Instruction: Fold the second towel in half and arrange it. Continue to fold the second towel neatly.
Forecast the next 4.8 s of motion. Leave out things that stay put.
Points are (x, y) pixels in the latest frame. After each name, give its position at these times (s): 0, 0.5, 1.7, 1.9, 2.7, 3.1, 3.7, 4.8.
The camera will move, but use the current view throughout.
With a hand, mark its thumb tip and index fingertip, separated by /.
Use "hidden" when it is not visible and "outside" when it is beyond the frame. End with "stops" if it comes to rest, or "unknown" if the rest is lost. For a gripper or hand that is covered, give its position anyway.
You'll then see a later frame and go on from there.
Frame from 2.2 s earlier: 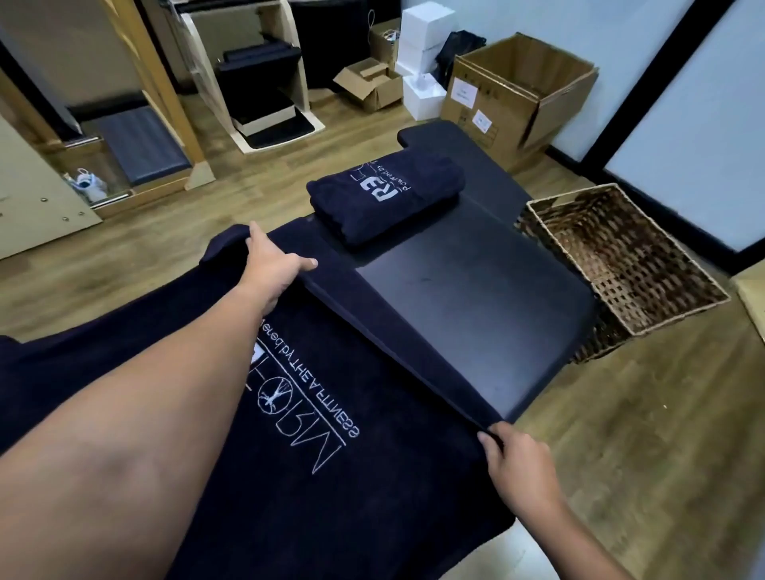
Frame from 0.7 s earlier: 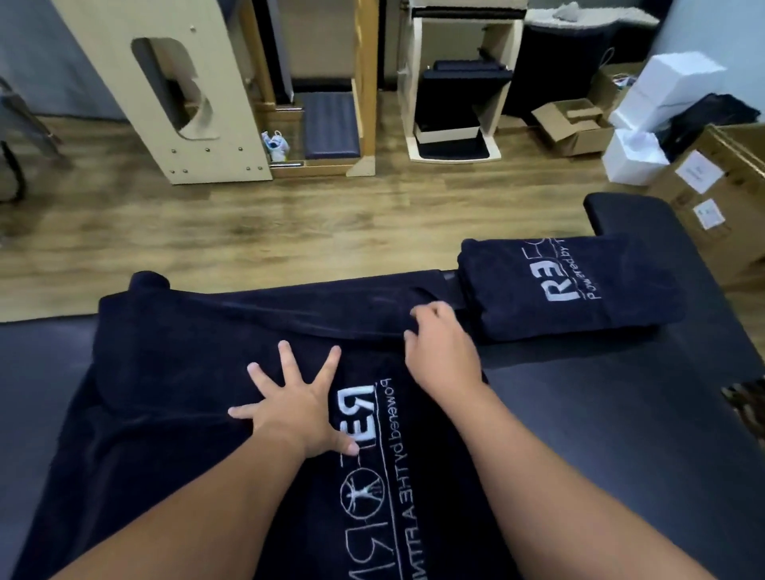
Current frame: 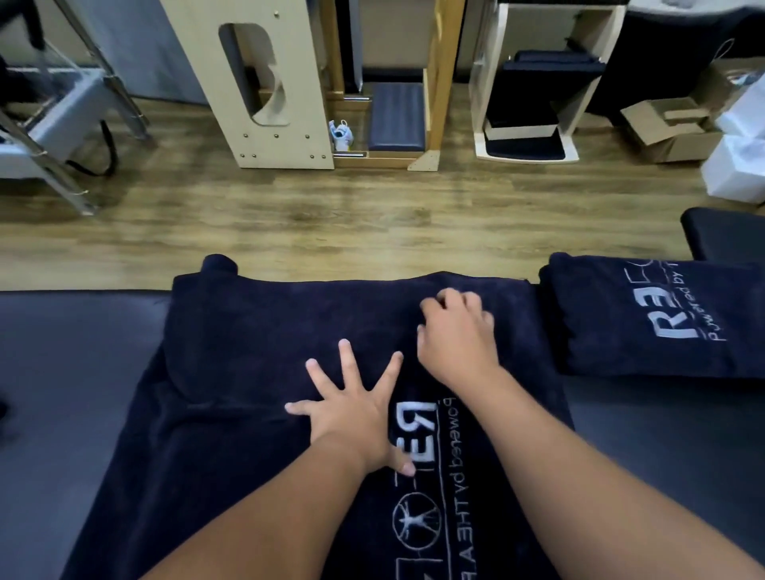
dark blue towel with white logo: (335, 437) (348, 435) (301, 428) (302, 427) (290, 532) outside outside outside
left hand: (417, 469)/(396, 351) (215, 369)/(221, 367) (151, 276)/(137, 275) (140, 270)/(139, 266) (50, 547)/outside outside outside outside
right hand: (423, 327)/(427, 307) (290, 369)/(300, 323) (267, 394)/(279, 294) (267, 393)/(276, 293) (186, 571)/(195, 504) outside outside outside

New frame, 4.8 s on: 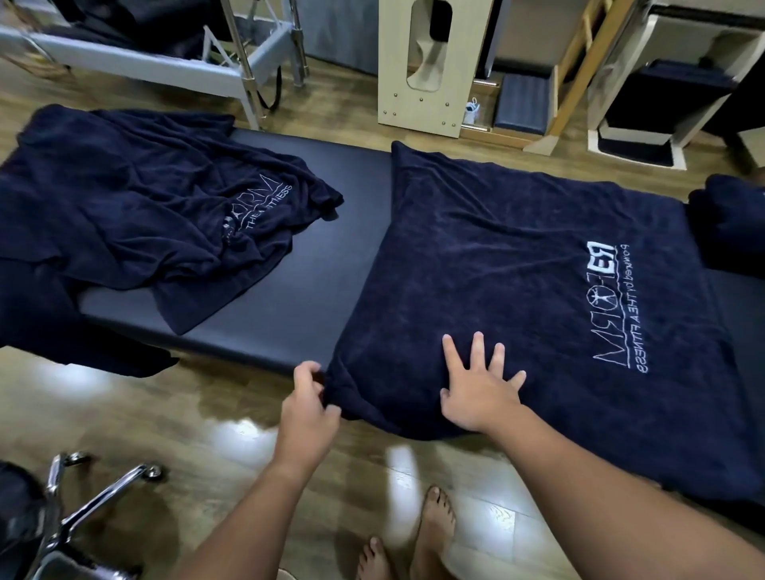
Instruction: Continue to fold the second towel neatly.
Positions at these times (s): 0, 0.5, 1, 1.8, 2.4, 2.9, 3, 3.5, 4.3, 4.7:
dark blue towel with white logo: (538, 305) (532, 315) (537, 300) (527, 255) (523, 245) (502, 247) (502, 249) (500, 241) (494, 239) (501, 236)
left hand: (330, 408)/(326, 377) (293, 446)/(307, 419) (332, 354)/(327, 356) (390, 228)/(400, 226) (414, 209)/(409, 221) (355, 199)/(351, 209) (354, 210)/(351, 221) (352, 217)/(348, 218) (442, 208)/(431, 164) (454, 205)/(440, 156)
right hand: (444, 388)/(450, 336) (440, 391)/(447, 337) (441, 358)/(441, 336) (432, 236)/(430, 213) (434, 239)/(427, 214) (421, 239)/(429, 205) (421, 237)/(431, 203) (423, 232)/(434, 215) (483, 168)/(480, 163) (511, 183)/(531, 173)

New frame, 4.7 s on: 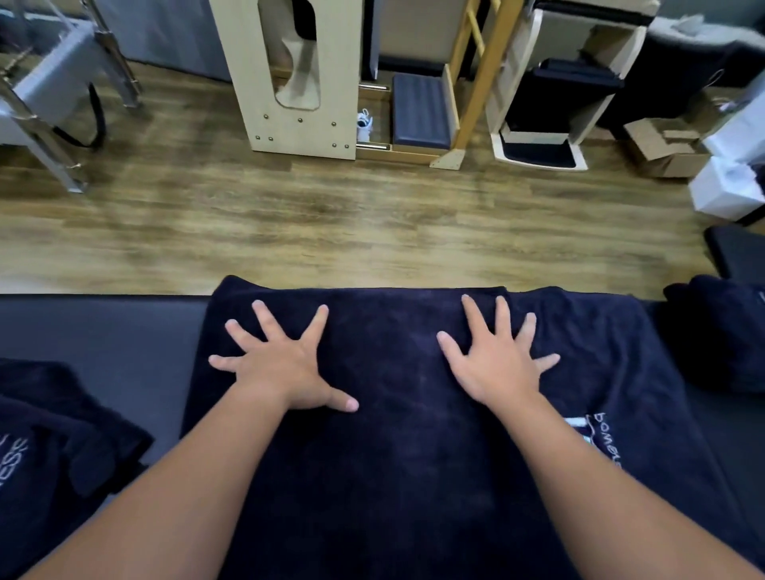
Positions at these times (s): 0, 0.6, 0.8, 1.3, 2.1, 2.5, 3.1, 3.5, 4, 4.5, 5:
dark blue towel with white logo: (448, 448) (459, 466) (463, 477) (489, 571) outside outside (512, 480) (495, 437) (485, 480) outside (507, 576)
left hand: (360, 404)/(322, 301) (363, 401)/(326, 301) (359, 402)/(315, 307) outside outside outside (244, 470)/(271, 435) outside/(365, 542) outside outside outside/(238, 560)
right hand: (443, 333)/(467, 300) (517, 339)/(555, 302) (509, 375)/(546, 336) outside/(594, 579) outside outside (721, 457)/(680, 432) (629, 563)/(601, 514) outside/(593, 552) outside outside/(639, 555)

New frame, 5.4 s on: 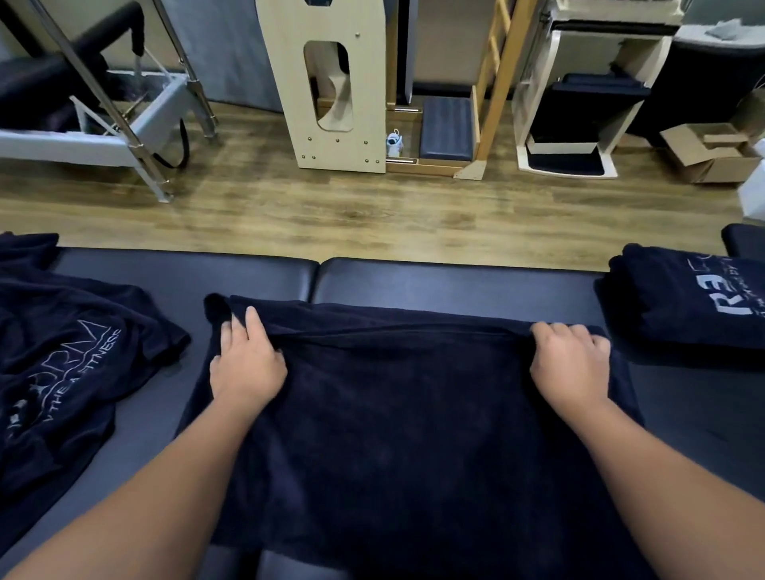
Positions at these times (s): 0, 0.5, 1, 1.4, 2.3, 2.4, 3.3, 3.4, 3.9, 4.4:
dark blue towel with white logo: (412, 425) (422, 420) (415, 411) (416, 405) (375, 411) (363, 411) (311, 423) (306, 427) (425, 415) (519, 408)
left hand: (272, 350)/(243, 307) (341, 334)/(337, 322) (396, 329)/(400, 309) (381, 311)/(382, 302) (208, 444)/(177, 446) (196, 441)/(176, 451) (172, 489)/(157, 495) (179, 486)/(162, 489) (342, 475)/(356, 446) (613, 490)/(602, 461)
right hand: (559, 364)/(548, 353) (578, 373)/(570, 358) (585, 343)/(572, 340) (587, 334)/(588, 322) (273, 333)/(287, 330) (261, 315)/(278, 310) (223, 325)/(217, 334) (222, 319)/(213, 326) (373, 287)/(363, 293) (555, 290)/(524, 293)

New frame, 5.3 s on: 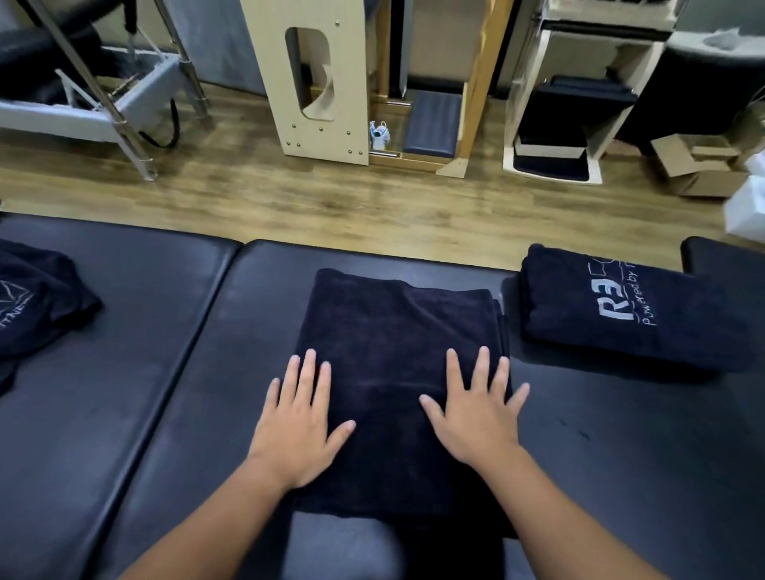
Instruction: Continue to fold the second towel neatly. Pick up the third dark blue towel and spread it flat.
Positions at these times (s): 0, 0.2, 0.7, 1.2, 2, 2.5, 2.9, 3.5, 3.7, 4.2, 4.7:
dark blue towel with white logo: (400, 389) (396, 386) (390, 384) (398, 409) (408, 448) (404, 357) (394, 353) (464, 397) (568, 420) (723, 411) (710, 408)
left hand: (350, 417)/(324, 367) (371, 368)/(363, 322) (353, 339)/(338, 305) (340, 501)/(337, 446) (285, 447)/(306, 418) (359, 384)/(355, 349) (346, 356)/(351, 328) (389, 385)/(379, 342) (462, 404)/(451, 356) (575, 397)/(569, 347) (536, 405)/(518, 374)
right hand: (425, 394)/(455, 351) (401, 377)/(420, 329) (424, 335)/(449, 298) (444, 523)/(456, 462) (510, 482)/(493, 463) (473, 349)/(478, 329) (429, 367)/(455, 326) (473, 425)/(505, 382) (559, 445)/(587, 409) (626, 421)/(680, 381) (617, 424)/(645, 379)

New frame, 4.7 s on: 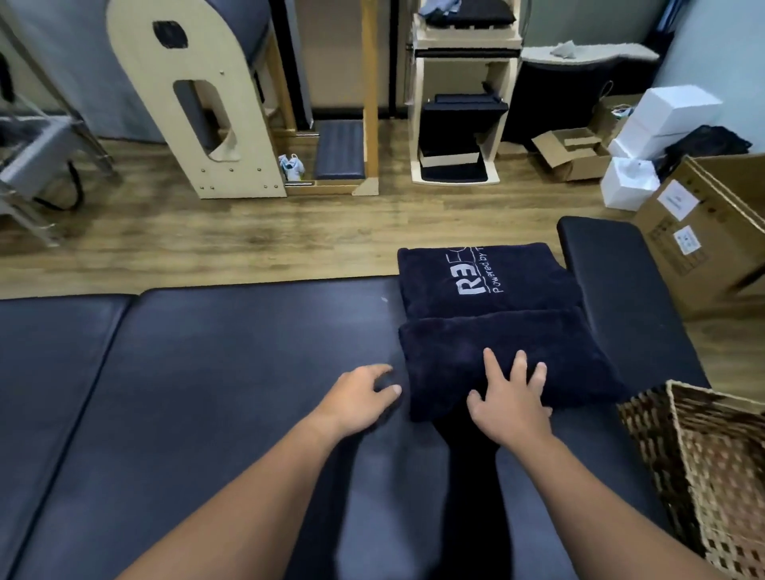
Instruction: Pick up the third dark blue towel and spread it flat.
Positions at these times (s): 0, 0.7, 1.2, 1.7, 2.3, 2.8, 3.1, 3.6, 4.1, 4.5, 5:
dark blue towel with white logo: (504, 359) (414, 389) stops
left hand: (397, 388)/(389, 365) outside outside outside outside outside outside outside outside outside/(34, 367) (56, 378)/(67, 359)
right hand: (473, 389)/(492, 347) outside outside outside outside outside outside outside (63, 544)/(77, 512) (47, 535)/(86, 528) outside/(104, 545)

